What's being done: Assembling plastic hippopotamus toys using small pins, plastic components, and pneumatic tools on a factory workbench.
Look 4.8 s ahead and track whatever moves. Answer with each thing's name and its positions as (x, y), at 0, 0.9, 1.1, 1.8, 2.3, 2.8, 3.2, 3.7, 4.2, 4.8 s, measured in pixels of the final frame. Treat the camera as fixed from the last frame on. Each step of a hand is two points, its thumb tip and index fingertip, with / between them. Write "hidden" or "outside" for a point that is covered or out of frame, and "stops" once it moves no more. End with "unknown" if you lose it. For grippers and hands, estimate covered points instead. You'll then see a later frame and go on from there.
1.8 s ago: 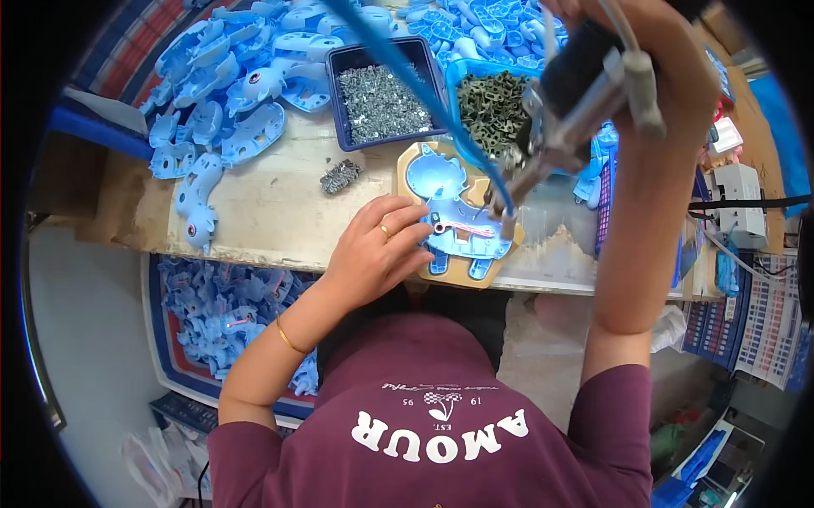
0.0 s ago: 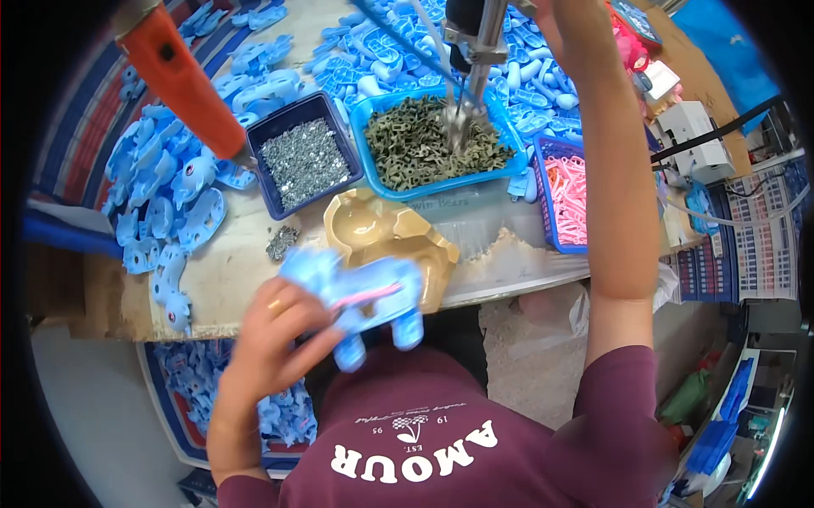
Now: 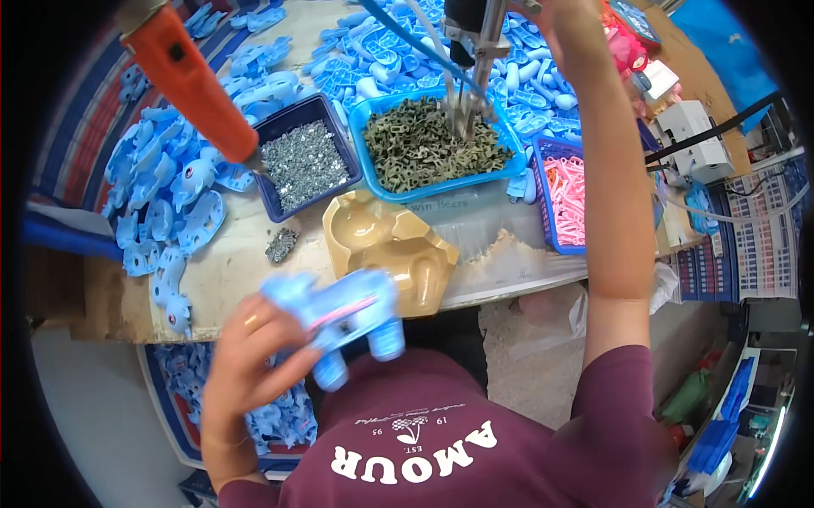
blue toy body shell: hidden hidden hidden hidden hidden hidden (192, 230) (379, 253) stops
small blue leg piece: hidden (422, 180) (393, 215) (371, 284) (365, 291) (370, 300) stops
left hand: (313, 355)/(298, 345) (393, 275)/(408, 231) (390, 268)/(404, 240) (374, 325)/(379, 304) (366, 311)/(364, 292) (141, 198)/(136, 184) (201, 274)/(189, 250) (398, 302)/(401, 270) (399, 290)/(390, 242) unknown
right hand: outside (428, 171)/(415, 158) (404, 175)/(393, 179) (447, 50)/(456, 31) (419, 280)/(417, 252) (410, 249)/(411, 241) (424, 228)/(428, 225) (434, 252)/(432, 230) (426, 288)/(414, 241) (460, 129)/(467, 124)

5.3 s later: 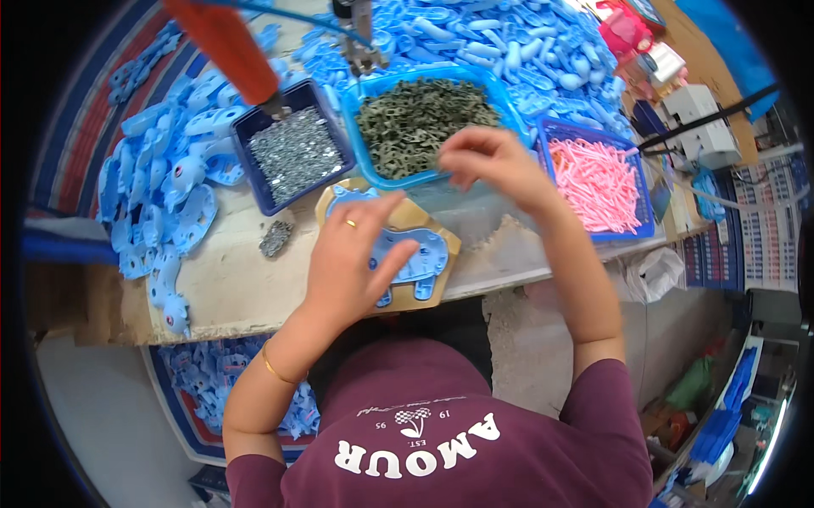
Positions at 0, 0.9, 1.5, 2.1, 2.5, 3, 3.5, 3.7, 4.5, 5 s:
orange electric screwdriver: (229, 51) (229, 51) (229, 51) (229, 51) (229, 51) (229, 51) (229, 51) (229, 51) (262, 99) (327, 52)
pink plastic lever: hidden hidden (533, 185) (413, 249) (407, 255) (383, 259) (396, 253) stops
small olive green clip: (444, 170) (412, 241) (391, 241) (388, 255) (382, 262) (362, 257) (353, 260) (347, 261) (324, 269) (324, 269)
left hand: (414, 255)/(404, 203) (397, 246)/(400, 235) (381, 228)/(390, 220) (387, 237)/(394, 235) (381, 244)/(395, 240) (343, 259)/(345, 242) (378, 296)/(381, 266) unknown
right hand: (443, 159)/(438, 160) (588, 169)/(588, 163) (537, 186)/(525, 172) (422, 263)/(420, 241) (413, 260)/(407, 248) (387, 262)/(390, 253) (424, 255)/(422, 246) (425, 253)/(429, 247) (131, 134)/(162, 73) (213, 110)/(242, 59)

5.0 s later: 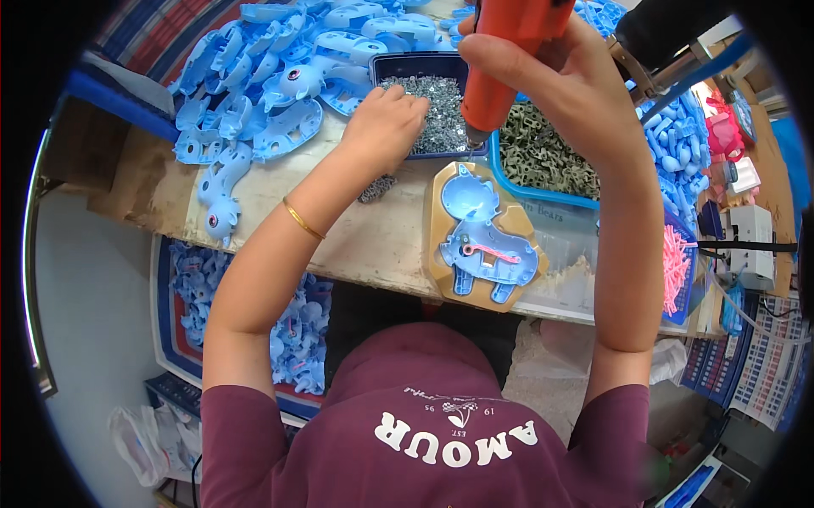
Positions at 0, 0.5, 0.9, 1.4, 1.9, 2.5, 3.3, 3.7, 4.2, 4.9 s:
black pneumatic screwdriver: (668, 32) (668, 32) (668, 32) (668, 32) (668, 32) (668, 32) (668, 32) (619, 141) (641, 158) (547, 47)
orange electric screwdriver: (509, 44) (551, 79) (587, 115) (613, 171) (608, 183) (606, 189) (371, 11) stops
blue toy body shell: (481, 241) (481, 241) (488, 248) (489, 246) (485, 246) (486, 242) (488, 242) (483, 243) (482, 249) (336, 306)
small blue leg piece: (463, 282) (463, 282) (463, 282) (463, 282) (463, 282) (463, 282) (463, 282) hidden hidden (330, 362)
small blue leg piece: (501, 292) (501, 292) (501, 292) (501, 292) (501, 292) (501, 292) (501, 292) (501, 292) (501, 292) (387, 352)
pink plastic lever: (491, 253) (491, 253) (491, 253) (491, 253) (491, 253) (491, 253) (491, 253) (491, 253) (491, 253) (365, 317)
left hand: (415, 125)/(413, 117) (469, 207)/(469, 195) (494, 239)/(483, 224) (495, 268)/(498, 235) (488, 278)/(493, 254) (487, 275)/(495, 252) (459, 278)/(471, 256) (457, 285)/(479, 262) (453, 287)/(471, 265) (314, 342)/(315, 323)
right hand: (460, 38)/(476, 10) (486, 87)/(472, 68) (523, 151)/(501, 113) (542, 204)/(538, 169) (548, 206)/(547, 183) (545, 201)/(550, 195) unknown

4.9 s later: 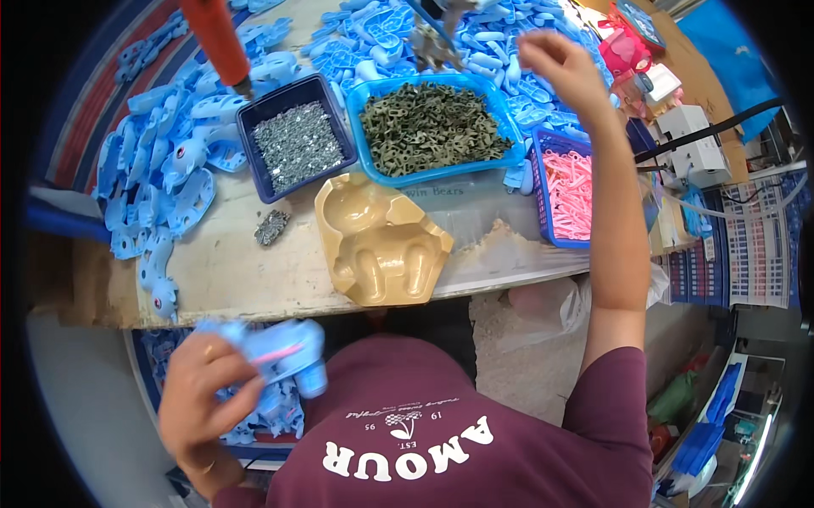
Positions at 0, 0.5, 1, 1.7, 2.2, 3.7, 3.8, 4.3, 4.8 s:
blue toy body shell: (155, 271) (155, 271) (155, 271) (155, 271) (155, 271) (374, 243) (375, 247) (380, 246) (381, 239)
small blue leg piece: hidden hidden (426, 233) (359, 275) (365, 288) stops
small blue leg piece: hidden hidden hidden (443, 184) (417, 270) (410, 286) stops
left hand: (252, 390)/(246, 373) (261, 353)/(255, 303) (422, 278)/(433, 248) (369, 307)/(371, 282) (180, 298)/(154, 287) (380, 277)/(372, 228) (377, 278)/(371, 227) (389, 281)/(381, 228) (391, 277)/(387, 228)
right hand: (519, 51)/(514, 41) (551, 118)/(545, 110) (476, 179)/(463, 173) (444, 173)/(444, 149) (427, 248)/(426, 227) (431, 277)/(408, 224) (432, 276)/(407, 225) (431, 277)/(414, 224) (423, 269)/(413, 230)

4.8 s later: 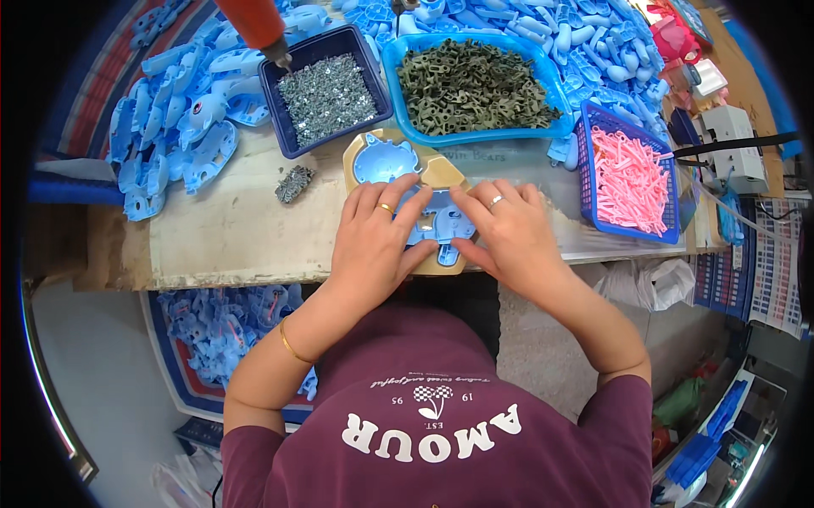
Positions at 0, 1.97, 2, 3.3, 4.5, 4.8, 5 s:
pink plastic lever: hidden hidden hidden (459, 202) (409, 221) (402, 221) (409, 218)
small olive green clip: hidden (387, 215) (391, 212) (424, 204) (391, 212) (389, 214) hidden
left hand: (426, 244)/(428, 191) (384, 219)/(389, 200) (385, 219)/(391, 200) (416, 188)/(425, 193) (363, 193)/(370, 183) (381, 225)/(388, 209) (392, 246)/(402, 223)
right hand: (461, 239)/(455, 197) (527, 135)/(525, 121) (546, 137)/(544, 125) (466, 212)/(469, 191) (412, 225)/(418, 217) (411, 224)/(414, 216) (418, 226)/(417, 214)

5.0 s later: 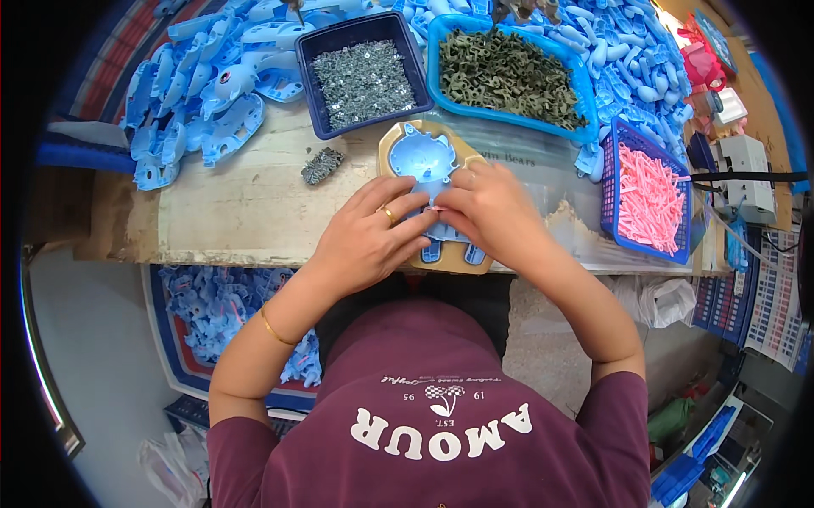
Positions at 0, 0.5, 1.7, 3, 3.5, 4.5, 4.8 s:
black pneumatic screwdriver: (524, 9) (524, 9) (524, 9) (524, 9) (524, 9) (558, 31) (577, 55)
orange electric screwdriver: hidden hidden outside (573, 119) (565, 122) hidden hidden
blue toy body shell: (435, 196) (435, 196) (435, 196) (452, 200) (451, 199) (445, 202) (455, 204)
pink plastic lever: (439, 210) (452, 206) (457, 215) stops
left hand: (417, 236)/(431, 214) (417, 238)/(431, 214) (369, 104)/(367, 99) (465, 234)/(462, 215) (463, 234)/(457, 216) (435, 236)/(423, 189) (435, 238)/(424, 194)
right hand: (445, 219)/(445, 207) (479, 216)/(487, 212) (352, 32)/outside (506, 147)/(504, 118) (497, 144)/(504, 123) unknown

